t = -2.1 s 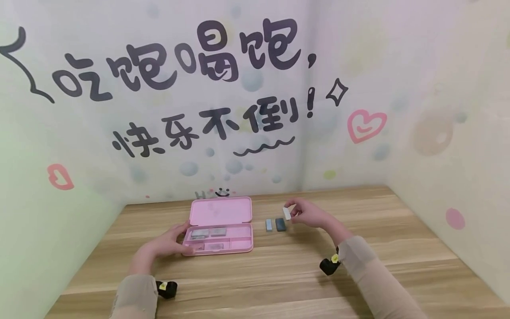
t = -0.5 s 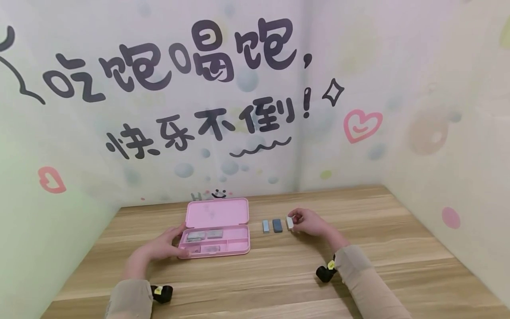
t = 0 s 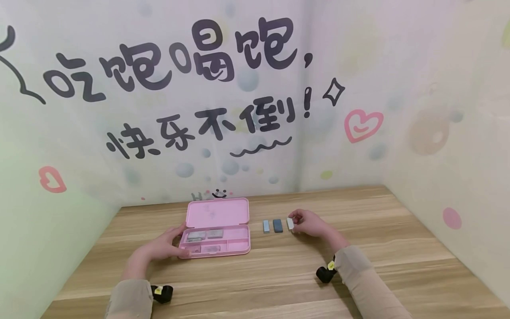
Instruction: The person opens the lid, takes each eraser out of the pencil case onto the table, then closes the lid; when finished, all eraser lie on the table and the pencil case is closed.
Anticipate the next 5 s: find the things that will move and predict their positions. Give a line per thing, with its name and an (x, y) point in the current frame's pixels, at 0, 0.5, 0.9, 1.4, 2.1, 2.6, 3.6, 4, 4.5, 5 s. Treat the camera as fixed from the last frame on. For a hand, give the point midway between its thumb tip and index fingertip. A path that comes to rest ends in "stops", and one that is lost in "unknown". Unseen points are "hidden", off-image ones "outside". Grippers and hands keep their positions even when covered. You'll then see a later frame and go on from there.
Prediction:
right hand: (290, 224) (290, 223) (284, 218) (261, 216) (228, 222) (219, 229) (215, 234) (216, 234) (217, 235) (217, 229)

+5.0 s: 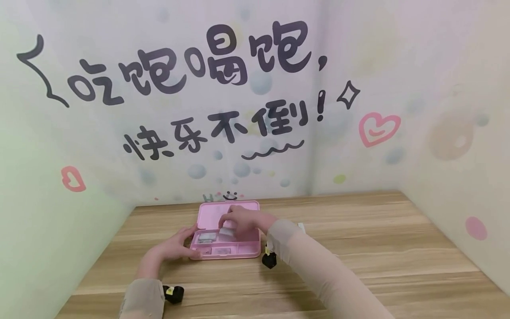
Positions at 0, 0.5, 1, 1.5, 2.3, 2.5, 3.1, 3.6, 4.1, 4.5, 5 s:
lavender-gray eraser: (227, 232) (232, 224) (242, 223) (260, 219) (295, 219) (302, 219) (313, 222) (315, 226) stops
right hand: (228, 232) (233, 224) (242, 223) (260, 220) (294, 220) (300, 221) (311, 222) (314, 226) stops

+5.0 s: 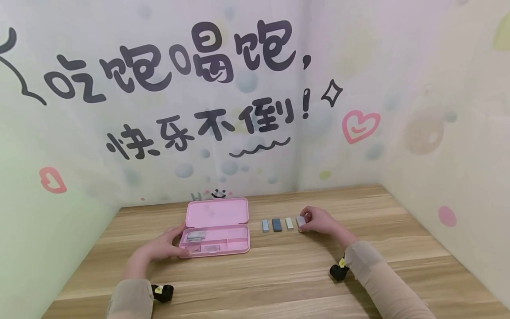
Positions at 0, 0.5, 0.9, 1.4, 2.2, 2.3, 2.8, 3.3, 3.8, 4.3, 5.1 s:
light purple eraser: (212, 248) (212, 248) (212, 248) (212, 248) (212, 248) (212, 248) (212, 248) (212, 248) (212, 244) (214, 235) (221, 233)
right hand: (299, 222) (299, 223) (289, 213) (252, 220) (215, 241) (213, 243) (214, 245) (213, 247) (213, 245) (213, 237) (221, 234)

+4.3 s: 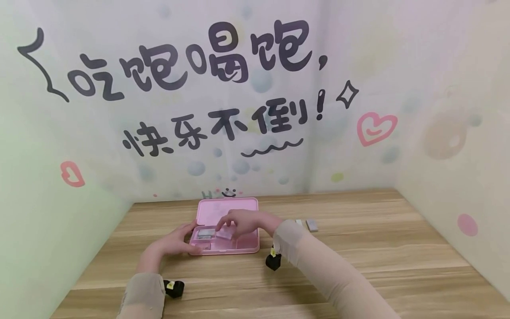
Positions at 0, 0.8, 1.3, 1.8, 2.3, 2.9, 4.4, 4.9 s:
light purple eraser: (225, 234) (231, 233) (247, 229) (265, 230) (272, 235) (275, 240) stops
right hand: (224, 236) (231, 233) (247, 228) (264, 231) (271, 236) (274, 241) (275, 243) (272, 236)

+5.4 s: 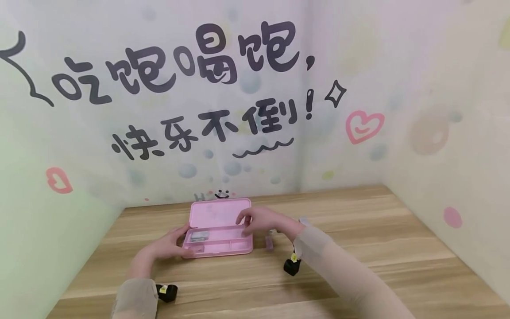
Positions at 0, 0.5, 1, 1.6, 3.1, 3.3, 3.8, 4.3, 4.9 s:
pink eraser: (198, 249) (198, 249) (198, 249) (197, 249) (213, 231) (219, 228) (236, 226) (259, 229) (278, 234)
right hand: (239, 229) (218, 235) (203, 244) (197, 247) (213, 230) (219, 228) (236, 224) (260, 229) (279, 235)

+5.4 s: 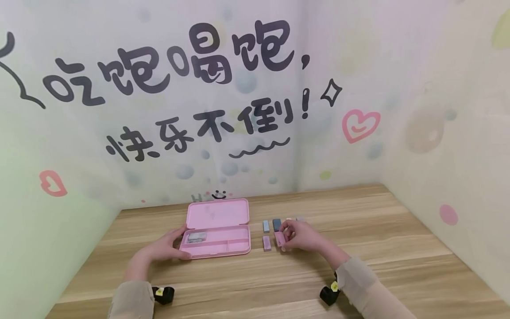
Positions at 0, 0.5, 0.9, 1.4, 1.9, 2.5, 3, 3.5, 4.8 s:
right hand: (280, 240) (280, 242) (280, 242) (280, 243) (280, 243) (277, 235) (235, 227) (207, 230) (194, 239)

